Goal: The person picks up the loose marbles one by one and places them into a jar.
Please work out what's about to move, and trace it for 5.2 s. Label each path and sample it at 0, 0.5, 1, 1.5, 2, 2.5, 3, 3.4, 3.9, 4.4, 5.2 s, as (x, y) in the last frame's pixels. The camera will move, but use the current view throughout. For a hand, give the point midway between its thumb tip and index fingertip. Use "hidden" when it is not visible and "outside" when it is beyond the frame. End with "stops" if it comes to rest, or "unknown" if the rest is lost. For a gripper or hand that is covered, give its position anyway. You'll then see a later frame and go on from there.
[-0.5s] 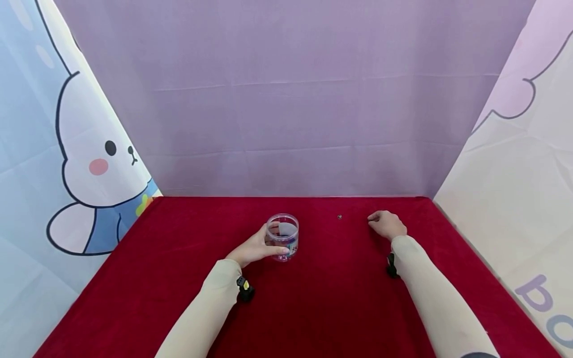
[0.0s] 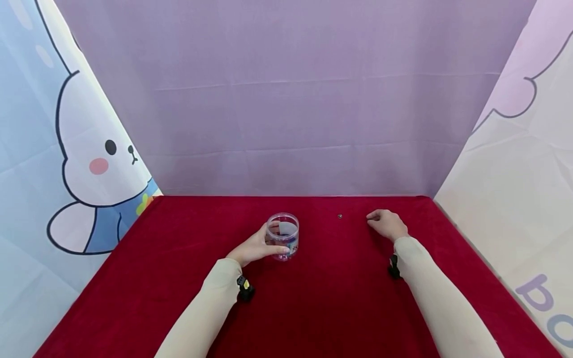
small glass marble: (369, 219) (361, 219) (355, 219) (344, 219) (331, 217) (317, 216) (304, 217) (294, 220) (285, 227) hidden hidden
right hand: (367, 220) (360, 219) (353, 221) (343, 221) (330, 220) (315, 219) (303, 219) (291, 223) (282, 229) (280, 229) (288, 223)

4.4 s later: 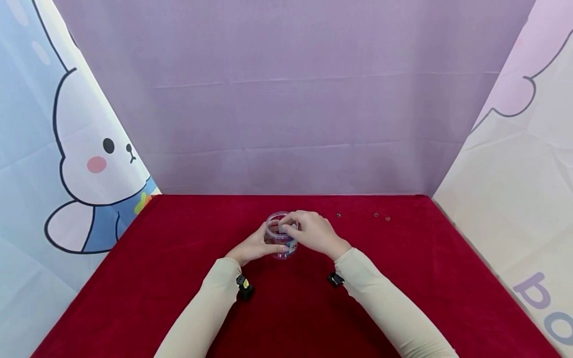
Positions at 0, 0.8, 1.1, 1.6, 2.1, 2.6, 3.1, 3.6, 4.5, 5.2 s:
right hand: (279, 228) (287, 222) (294, 219) (311, 217) (320, 215) (328, 210) (335, 210) stops

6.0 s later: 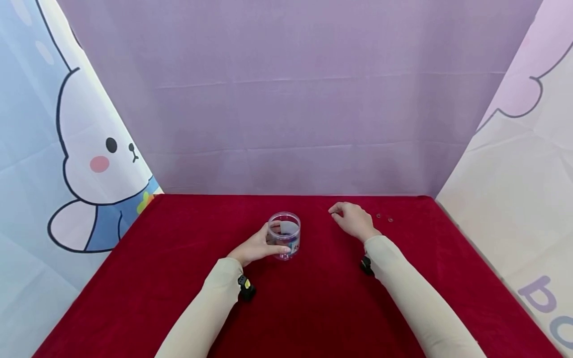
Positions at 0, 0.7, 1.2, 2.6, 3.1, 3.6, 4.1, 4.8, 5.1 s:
small glass marble: (331, 214) (316, 213) (304, 215) (283, 230) hidden hidden hidden hidden hidden
right hand: (329, 215) (314, 215) (302, 216) (280, 232) (282, 232) (286, 227) (299, 223) (326, 221) (337, 223)

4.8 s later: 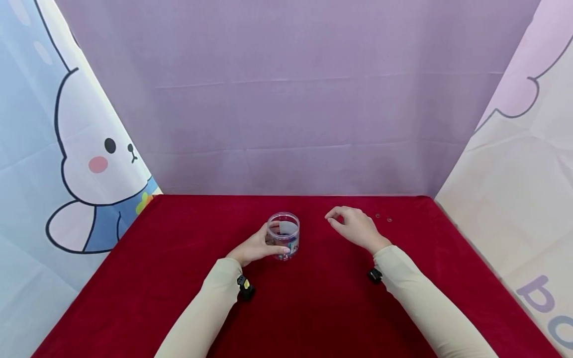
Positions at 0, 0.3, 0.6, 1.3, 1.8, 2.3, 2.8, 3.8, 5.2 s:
small glass marble: (389, 220) (389, 220) (389, 220) (389, 220) (389, 220) (389, 220) (389, 220) (389, 221) (369, 219)
right hand: (325, 222) (336, 223) (348, 223) (373, 221) (392, 217) (390, 217) (386, 219) (388, 223) (369, 220)

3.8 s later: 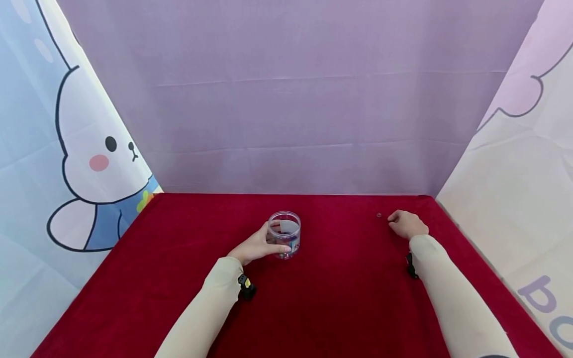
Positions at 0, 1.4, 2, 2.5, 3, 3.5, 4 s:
small glass marble: (390, 221) (370, 219) (346, 214) (326, 213) (304, 217) (291, 224) (284, 230)
right hand: (389, 222) (370, 220) (345, 216) (325, 216) (303, 220) (289, 226) (284, 233)

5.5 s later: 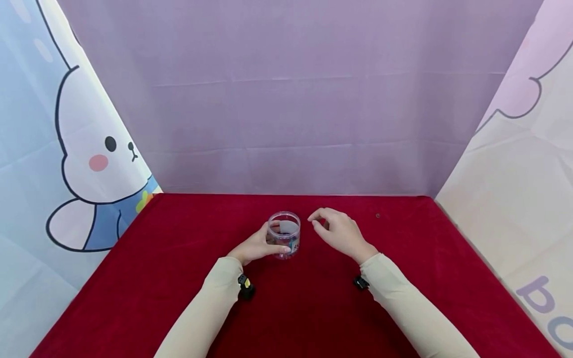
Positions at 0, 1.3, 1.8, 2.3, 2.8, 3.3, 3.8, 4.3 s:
right hand: (309, 223) (361, 219) (376, 218) stops

